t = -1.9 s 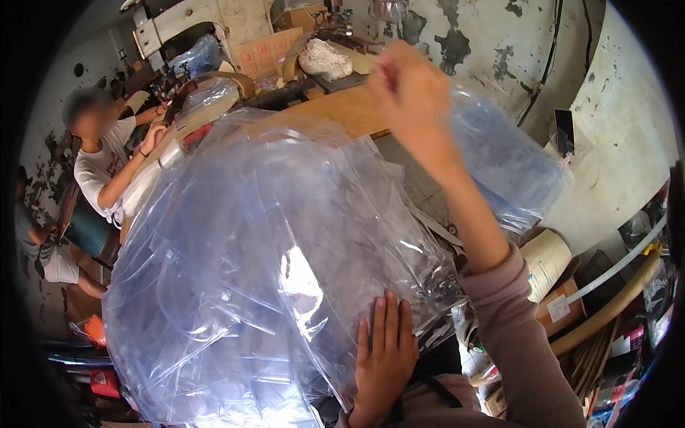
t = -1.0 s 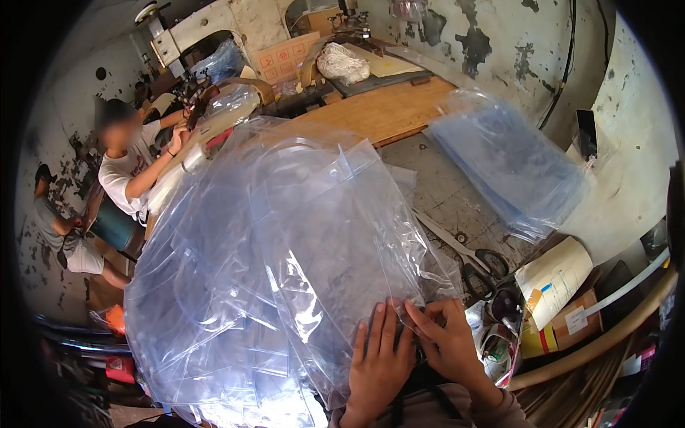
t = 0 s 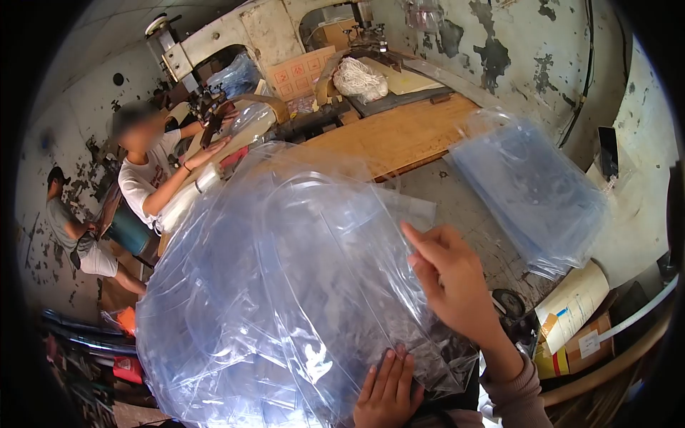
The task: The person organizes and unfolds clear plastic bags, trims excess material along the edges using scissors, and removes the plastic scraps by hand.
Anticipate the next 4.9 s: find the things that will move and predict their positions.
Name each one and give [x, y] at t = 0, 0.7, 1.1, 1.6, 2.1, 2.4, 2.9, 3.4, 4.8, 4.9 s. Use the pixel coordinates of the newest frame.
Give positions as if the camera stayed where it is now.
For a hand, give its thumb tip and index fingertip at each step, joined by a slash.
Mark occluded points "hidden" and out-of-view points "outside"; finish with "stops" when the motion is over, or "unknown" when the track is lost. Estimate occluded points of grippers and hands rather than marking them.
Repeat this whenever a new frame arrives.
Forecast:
clear plastic bag with handles: [348, 284] [339, 290] [363, 289] [371, 292] [365, 291] [367, 291] [508, 198] [515, 202] [539, 198] [539, 198]
left hand: [411, 383]/[402, 358] [420, 385]/[410, 366] [413, 386]/[411, 361] [417, 384]/[404, 360] [417, 388]/[408, 361] [410, 400]/[408, 377] [334, 406]/[315, 387] [336, 402]/[316, 385] [314, 421]/[305, 396] [345, 405]/[359, 378]
right hand: [414, 263]/[409, 230] [381, 306]/[355, 266] [458, 345]/[452, 318] [471, 352]/[465, 336] [440, 402]/[450, 338] [461, 356]/[461, 337] [605, 203]/[602, 183] [560, 218]/[571, 183] [561, 236]/[554, 213] [586, 202]/[580, 176]

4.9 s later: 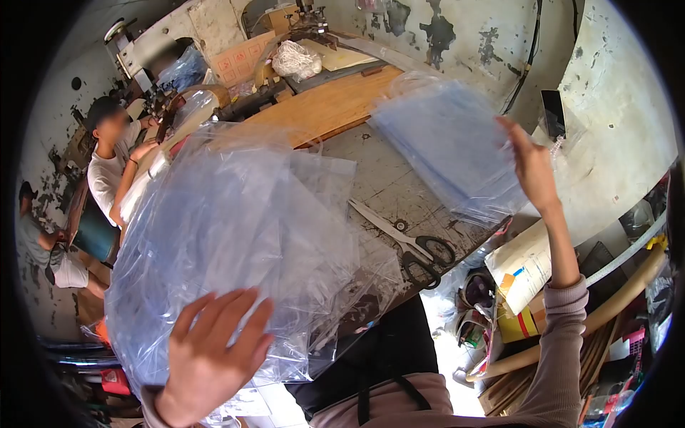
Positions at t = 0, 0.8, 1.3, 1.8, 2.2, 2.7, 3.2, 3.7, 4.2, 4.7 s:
left hand: [261, 342]/[263, 308] [466, 158]/[463, 148] [486, 187]/[478, 181] [474, 194]/[471, 184] [470, 198]/[470, 180] [483, 189]/[483, 176] [473, 186]/[469, 182] [483, 204]/[481, 187] [477, 169]/[484, 160] [474, 190]/[469, 181]
right hand: [510, 147]/[499, 121] [493, 167]/[476, 143] [497, 190]/[492, 170] [503, 179]/[494, 163] [508, 161]/[506, 147] [506, 159]/[504, 144] [512, 187]/[507, 166] [520, 172]/[508, 149] [511, 172]/[507, 149] [506, 173]/[507, 151]

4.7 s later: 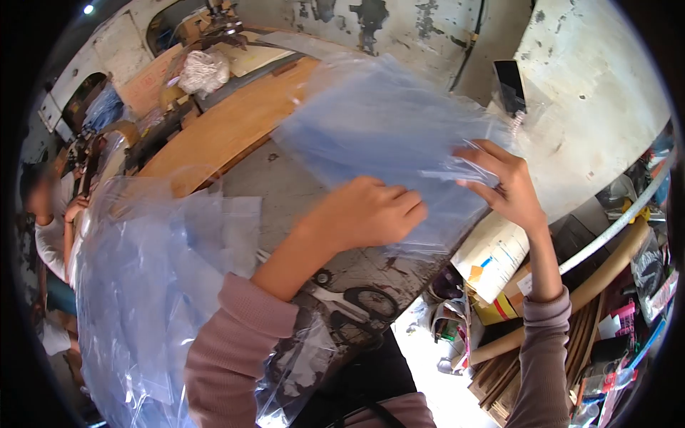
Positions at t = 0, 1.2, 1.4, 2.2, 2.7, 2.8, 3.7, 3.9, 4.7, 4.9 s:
stack of flat clear plastic bags: [387, 139] [388, 131] [388, 130] [373, 117] [397, 217] [401, 212] [405, 228] [406, 224] [398, 98] [389, 135]
left hand: [416, 216]/[407, 207] [421, 218]/[413, 206] [406, 253]/[406, 231] [385, 157]/[392, 154] [332, 162]/[324, 157] [327, 160]/[313, 154] [351, 165]/[317, 159] [348, 166]/[320, 163] [284, 105]/[271, 100] [284, 136]/[269, 117]
right hand: [460, 187]/[459, 156] [458, 183]/[458, 152] [464, 184]/[457, 154] [486, 163]/[475, 128] [459, 331]/[461, 329] [466, 339]/[464, 334] [500, 277]/[490, 268] [480, 274]/[482, 257] [512, 171]/[510, 154] [517, 176]/[517, 161]

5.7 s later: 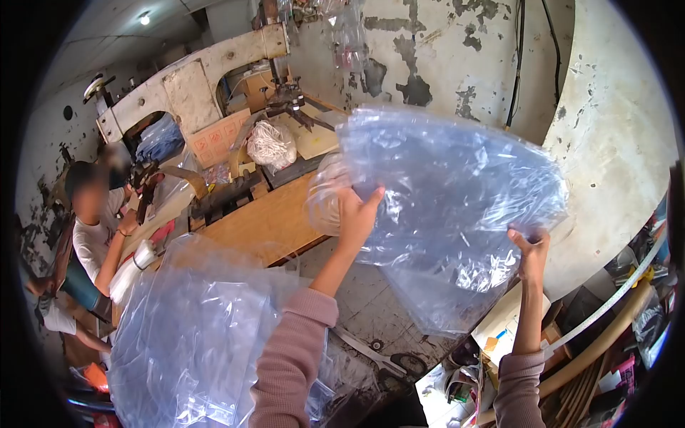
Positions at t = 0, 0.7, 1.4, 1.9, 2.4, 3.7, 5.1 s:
stack of flat clear plastic bags: [449, 195] [450, 200] [386, 186] [337, 201] [335, 196] [339, 185] [337, 183]
left hand: [385, 192]/[367, 179] [391, 205]/[375, 188] [324, 171]/[326, 182] [283, 204]/[285, 210] [284, 199]/[287, 200] [288, 191]/[289, 190] [346, 240]/[362, 226]
right hand: [508, 233]/[512, 225] [507, 245]/[512, 237] [451, 162]/[454, 169] [379, 171]/[386, 167] [382, 153]/[388, 156] [405, 154]/[407, 157] [473, 342]/[479, 315]

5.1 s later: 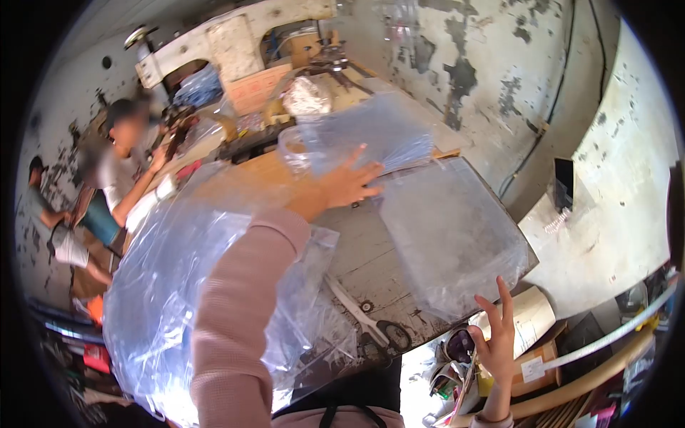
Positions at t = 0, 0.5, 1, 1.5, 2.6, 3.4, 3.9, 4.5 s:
clear plastic bag with snap button: hidden [240, 298] [240, 298] [231, 282] [239, 325] [240, 341] [241, 344] [242, 350]
left hand: [361, 196]/[380, 185] [243, 408]/[240, 380] [237, 387]/[230, 369] [235, 368]/[228, 352] [267, 395]/[264, 376] [284, 412]/[289, 406] [222, 421]/[223, 407] [225, 354]/[229, 348]
right hand: [464, 328]/[478, 301] [380, 353]/[389, 325] [300, 348]/[295, 326] [283, 379]/[281, 356] [291, 377]/[274, 351] [272, 354]/[270, 343] [289, 357]/[286, 352] [271, 368]/[261, 360]

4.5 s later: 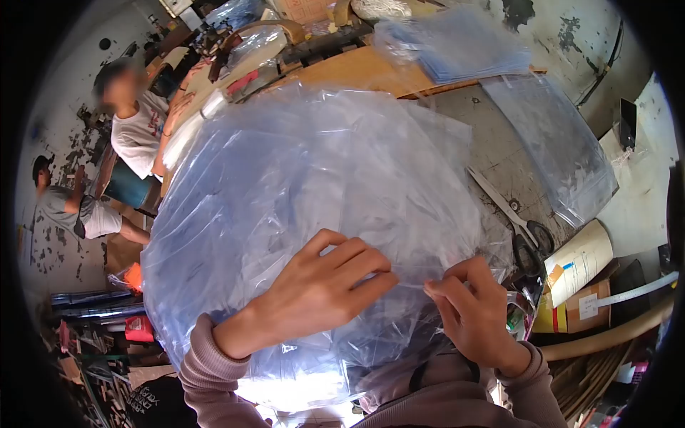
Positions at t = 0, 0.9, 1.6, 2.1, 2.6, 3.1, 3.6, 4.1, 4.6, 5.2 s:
clear plastic bag with snap button: [359, 284] [368, 286] [378, 302] [377, 304] [378, 300] [388, 299] [387, 309] [387, 310] [381, 244] [298, 266]
large black-handled scissors: [516, 220] [516, 220] [516, 220] [516, 220] [516, 220] [516, 220] [516, 220] [516, 220] [487, 195] [447, 165]
left hand: [373, 292]/[385, 279] [348, 288]/[347, 268] [361, 286]/[357, 255] [351, 276]/[353, 265] [318, 249]/[306, 253] [313, 244]/[309, 246] [386, 287]/[401, 273] [396, 286]/[402, 279] [287, 225]/[274, 212] [170, 326]/[170, 325]
right hand: [437, 296]/[436, 286] [459, 270]/[466, 261] [412, 271]/[411, 262] [429, 266]/[428, 260] [483, 246]/[482, 236] [498, 248]/[494, 236] [475, 276]/[467, 266] [455, 282]/[457, 272] [491, 178]/[501, 143] [480, 241]/[483, 217]

